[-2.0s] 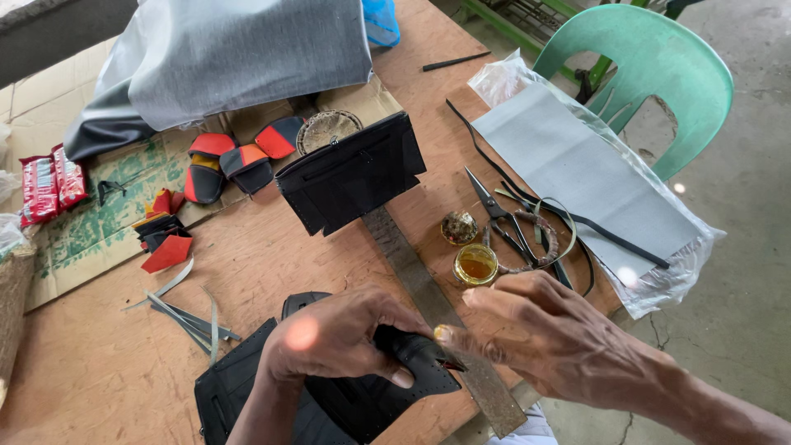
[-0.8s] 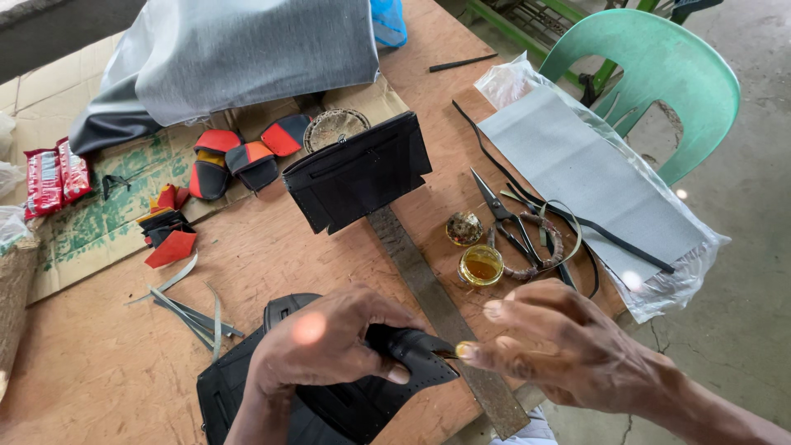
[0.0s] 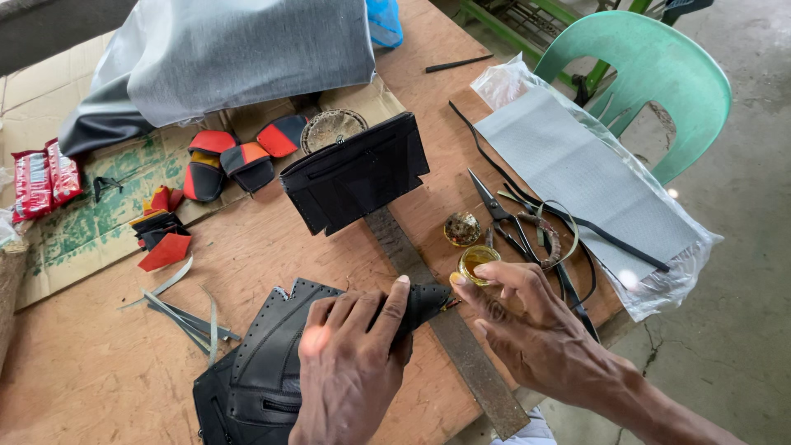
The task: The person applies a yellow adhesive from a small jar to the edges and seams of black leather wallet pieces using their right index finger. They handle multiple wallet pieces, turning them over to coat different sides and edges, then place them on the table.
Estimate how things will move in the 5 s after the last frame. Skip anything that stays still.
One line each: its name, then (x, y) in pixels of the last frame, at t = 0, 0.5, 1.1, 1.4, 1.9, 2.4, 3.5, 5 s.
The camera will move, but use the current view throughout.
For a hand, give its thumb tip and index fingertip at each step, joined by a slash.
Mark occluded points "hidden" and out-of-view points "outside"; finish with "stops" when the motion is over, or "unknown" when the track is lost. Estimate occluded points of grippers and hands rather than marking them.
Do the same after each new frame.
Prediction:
black leather wallet piece: (315, 352) (313, 351) (312, 355) (318, 359) (334, 366) (345, 379) (351, 394) (349, 400)
left hand: (407, 334)/(399, 280) (404, 338)/(396, 279) (407, 335)/(396, 281) (411, 345)/(401, 289) (413, 348)/(414, 294) (414, 362)/(417, 306) (410, 371)/(411, 310) (394, 386)/(409, 327)
right hand: (479, 333)/(455, 292) (489, 326)/(456, 308) (486, 325)/(451, 316) (482, 321)/(453, 308) (481, 320)/(455, 322) (479, 337)/(451, 334) (488, 311)/(446, 323) (478, 328)/(456, 334)

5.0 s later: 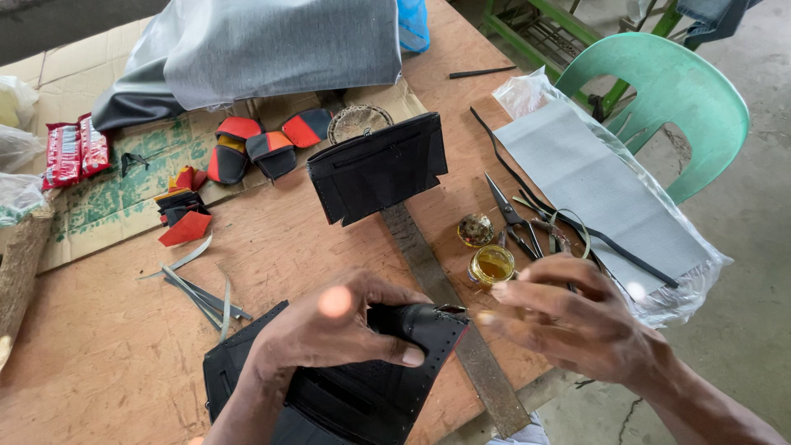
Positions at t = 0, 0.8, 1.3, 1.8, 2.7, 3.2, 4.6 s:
black leather wallet piece: (371, 377) (381, 334) (382, 322) (422, 288) (442, 339) (422, 334) (417, 327)
left hand: (417, 366)/(432, 313) (339, 318)/(404, 272) (339, 269)/(378, 250) (286, 285)/(290, 264) (452, 308)/(414, 237) (450, 320)/(412, 261) (442, 306)/(409, 259)
right hand: (499, 320)/(479, 322) (644, 270)/(710, 206) (471, 306)/(529, 181) (455, 265)/(479, 182) (468, 306)/(470, 199) (519, 306)/(494, 271) (488, 349)/(472, 264)

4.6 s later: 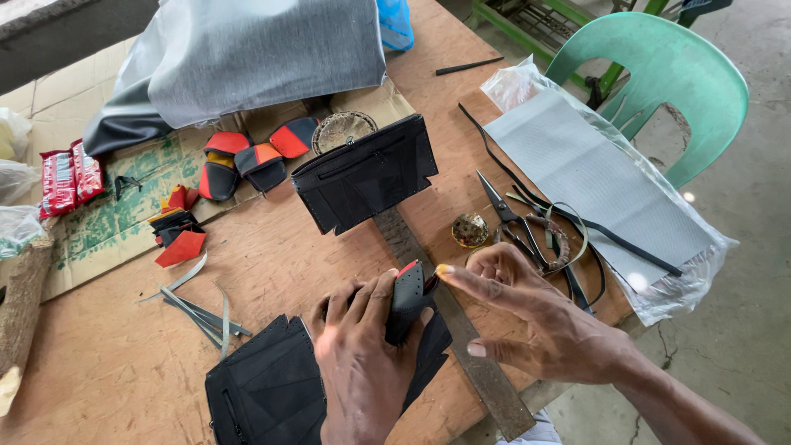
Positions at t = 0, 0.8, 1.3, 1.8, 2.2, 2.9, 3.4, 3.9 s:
black leather wallet piece: (402, 340) (395, 339) (385, 351) (374, 400) (362, 416) (356, 415) (326, 364) (323, 363)
left hand: (426, 317)/(389, 271) (421, 318)/(382, 272) (419, 321)/(389, 270) (417, 398)/(430, 329) (402, 425)/(414, 366) (397, 424)/(423, 346) (383, 354)/(391, 285) (376, 346)/(386, 280)
right hand: (474, 358)/(452, 273) (467, 323)/(450, 282) (467, 331)/(434, 302) (480, 356)/(445, 331) (488, 353)/(446, 342) (500, 338)/(467, 327) (476, 342)/(446, 308) (488, 316)/(450, 304)

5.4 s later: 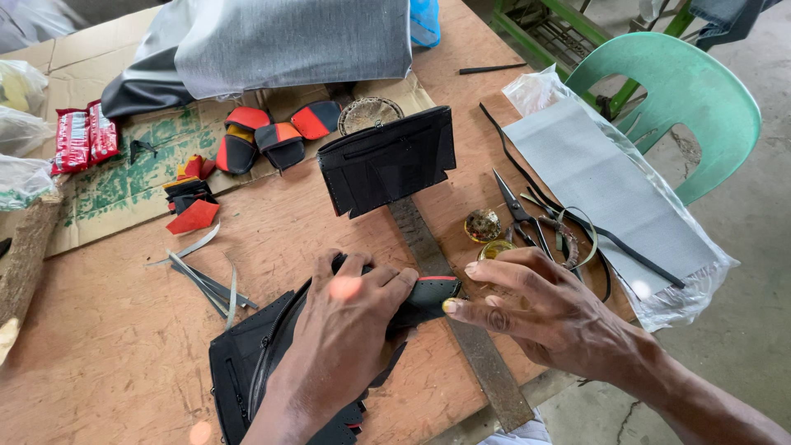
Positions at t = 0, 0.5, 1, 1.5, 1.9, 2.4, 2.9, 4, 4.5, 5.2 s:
black leather wallet piece: (344, 344) (355, 371) (362, 385) (361, 385) (362, 389) (363, 390) (357, 381) (341, 313) (374, 271) (344, 315)
left hand: (409, 332)/(414, 272) (410, 356)/(420, 304) (416, 371)/(423, 306) (415, 385)/(426, 318) (415, 396)/(412, 359) (407, 400)/(418, 362) (411, 367)/(419, 298) (346, 241)/(385, 217) (323, 254)/(332, 241) (352, 278)/(391, 246)
right hand: (492, 328)/(452, 313) (505, 322)/(455, 323) (511, 325)/(460, 323) (500, 331)/(462, 326) (491, 332)/(463, 333) (501, 333)/(457, 342) (671, 230)/(698, 196) (494, 301)/(520, 204) (425, 290)/(452, 205) (424, 357)/(409, 252)

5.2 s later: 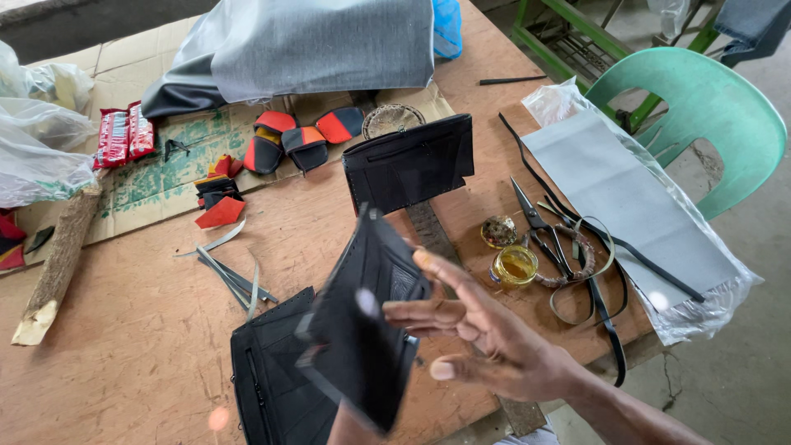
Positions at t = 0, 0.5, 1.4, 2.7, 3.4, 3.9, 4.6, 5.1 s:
black leather wallet piece: (365, 315) (367, 315) (414, 340) (407, 280) (431, 279) (456, 291) (450, 289) (453, 274)
left hand: (374, 279)/(413, 250) (381, 278)/(448, 262) (399, 314)/(448, 301) (400, 319)/(379, 285) (425, 306)/(425, 262) (446, 318)/(455, 274) (434, 324)/(450, 273) (431, 313)/(449, 261)
right hand: (446, 355)/(433, 254) (468, 284)/(520, 183) (456, 306)/(465, 187) (548, 308)/(528, 289) (605, 264)/(620, 217) (526, 335)/(523, 228) (506, 332)/(482, 273) (493, 338)/(476, 291)

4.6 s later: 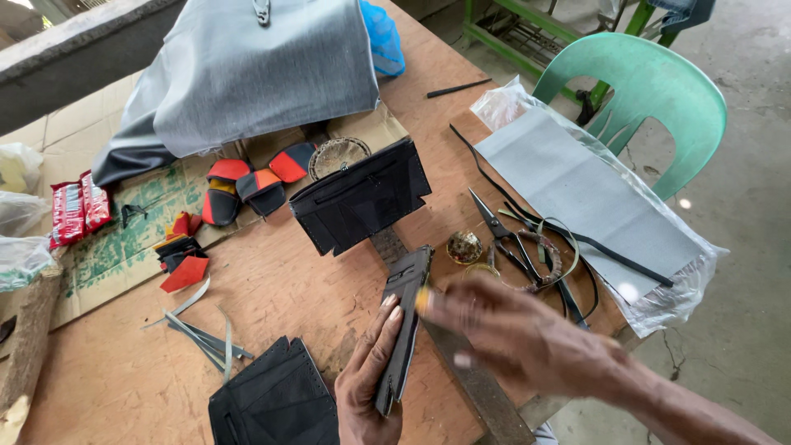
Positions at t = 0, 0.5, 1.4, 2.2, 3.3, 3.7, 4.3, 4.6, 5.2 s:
black leather wallet piece: (403, 324) (403, 309) (388, 300) (390, 312) (390, 320) (394, 323) (393, 322) (391, 318) (384, 315)
left hand: (394, 362)/(398, 309) (389, 351)/(394, 298) (381, 338)/(380, 287) (394, 342)/(388, 300) (389, 356)/(384, 311) (395, 355)/(391, 312) (392, 354)/(389, 310) (394, 350)/(388, 309) (393, 345)/(382, 304)
right hand: (459, 363)/(422, 309) (451, 368)/(421, 327) (445, 356)/(416, 341) (456, 321)/(410, 311) (513, 314)/(488, 288) (513, 296)/(508, 225) (450, 372)/(411, 318) (457, 349)/(416, 321) (440, 390)/(393, 383)

